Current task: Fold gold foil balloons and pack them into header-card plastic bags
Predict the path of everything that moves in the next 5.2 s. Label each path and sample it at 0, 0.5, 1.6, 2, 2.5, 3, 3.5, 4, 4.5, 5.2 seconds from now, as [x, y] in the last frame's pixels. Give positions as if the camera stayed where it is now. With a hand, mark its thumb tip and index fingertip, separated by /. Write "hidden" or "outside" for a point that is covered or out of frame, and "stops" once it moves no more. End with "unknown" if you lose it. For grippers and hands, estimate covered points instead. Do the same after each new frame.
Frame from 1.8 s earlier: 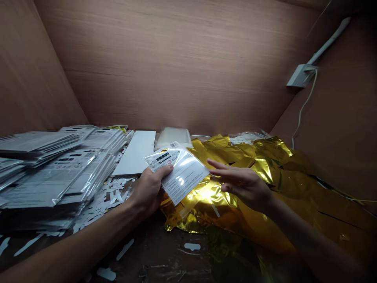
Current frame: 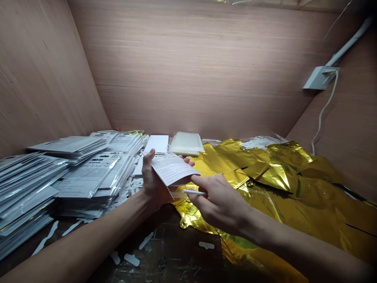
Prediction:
clear bag with printed header card: [173, 171] [173, 171] [166, 162] [171, 164] [177, 172] [173, 170] [175, 172] [173, 171] [175, 171] [177, 175]
white plastic straw: [194, 193] [185, 231] [201, 170] [205, 170] [213, 180] [241, 257] [221, 242] [203, 185] [207, 176] hidden
left hand: [157, 149]/[181, 153] [157, 149]/[184, 149] [150, 144]/[175, 147] [160, 151]/[181, 148] [162, 154]/[187, 154] [164, 154]/[181, 154] [164, 153]/[181, 155] [161, 151]/[180, 154] [161, 153]/[181, 153] [162, 155]/[186, 154]
right hand: [194, 194]/[196, 200] [187, 220]/[177, 209] [212, 174]/[209, 177] [211, 172]/[205, 174] [217, 182]/[207, 163] [225, 231]/[224, 216] [237, 244]/[239, 252] [214, 186]/[218, 190] [213, 177]/[215, 183] [233, 208]/[213, 199]

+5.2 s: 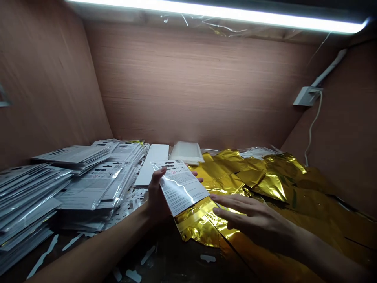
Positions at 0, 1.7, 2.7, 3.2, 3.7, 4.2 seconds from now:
clear bag with printed header card: [181, 187] [196, 199] stops
left hand: [167, 168]/[189, 166] [201, 220]/[202, 218] [197, 225]/[201, 219] [193, 221]/[199, 221] [197, 227]/[198, 222] [206, 252]/[200, 246]
right hand: [235, 222]/[216, 213] [207, 222]/[208, 227] [206, 242]/[202, 241] [201, 237]/[200, 243] [268, 154]/[265, 158] [232, 224]/[221, 225]

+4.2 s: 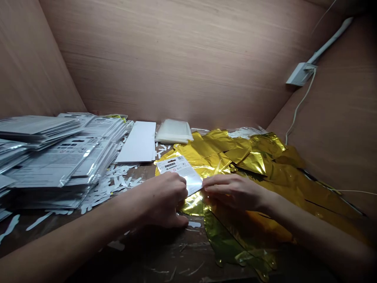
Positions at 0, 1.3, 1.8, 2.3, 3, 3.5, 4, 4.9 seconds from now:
clear bag with printed header card: [181, 175] [177, 187] [179, 177] [179, 172] [172, 149] [39, 62] [44, 122] [42, 122]
left hand: [187, 219]/[182, 215] [153, 200]/[179, 202] [189, 206]/[187, 182] [189, 190]/[179, 167] [187, 182]/[184, 146] [51, 95]/[77, 79] [38, 140]/[43, 123] [34, 130]/[49, 119]
right hand: [213, 194]/[204, 195] [219, 167]/[213, 158] unknown

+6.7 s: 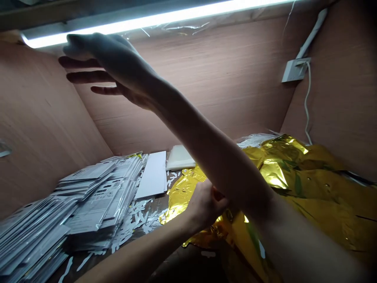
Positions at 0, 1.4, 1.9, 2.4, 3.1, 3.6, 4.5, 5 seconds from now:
gold foil balloon: [227, 224] [224, 228] [221, 217] [220, 200] [202, 191] [201, 192] [199, 195] [194, 197]
left hand: [233, 206]/[229, 198] [166, 233]/[175, 234] [175, 220]/[177, 225] [173, 219]/[177, 215] [180, 205]/[172, 188] [177, 208]/[172, 185] [172, 212]/[186, 201] unknown

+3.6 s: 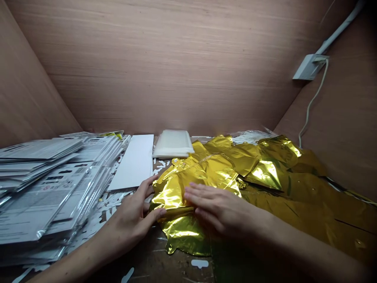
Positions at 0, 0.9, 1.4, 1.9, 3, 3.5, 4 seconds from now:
gold foil balloon: [194, 189] [193, 193] [185, 193] [186, 196] [203, 205] [198, 206] [199, 209]
left hand: [164, 207]/[159, 178] [158, 212]/[177, 200] unknown
right hand: [198, 210]/[184, 194] [192, 230]/[178, 216] [193, 232]/[176, 223] [194, 232]/[179, 225] [220, 171]/[225, 164] [225, 165]/[226, 161] [224, 166]/[224, 163]

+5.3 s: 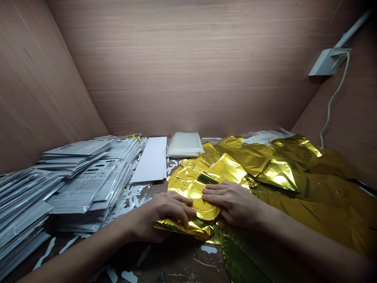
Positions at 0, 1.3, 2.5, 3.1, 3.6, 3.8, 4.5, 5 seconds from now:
gold foil balloon: [197, 200] [212, 204] [205, 211] [215, 184] [204, 222] [194, 226] [185, 229] [183, 229]
long white card: [151, 159] [151, 159] [151, 159] [152, 159] [179, 204] [178, 200] [176, 200] [175, 195]
left hand: [180, 233]/[192, 232] [211, 214]/[217, 211] [202, 208]/[192, 216] [155, 182]/[154, 190] [195, 235]/[192, 231] [187, 242]/[187, 213] [183, 237]/[185, 216] [179, 235]/[184, 206]
right hand: [216, 206]/[200, 204] [214, 192]/[205, 185] [204, 201]/[211, 200] [215, 180]/[224, 181] [205, 215]/[204, 196] [199, 222]/[192, 199] [191, 226]/[179, 218] [188, 228]/[178, 216]

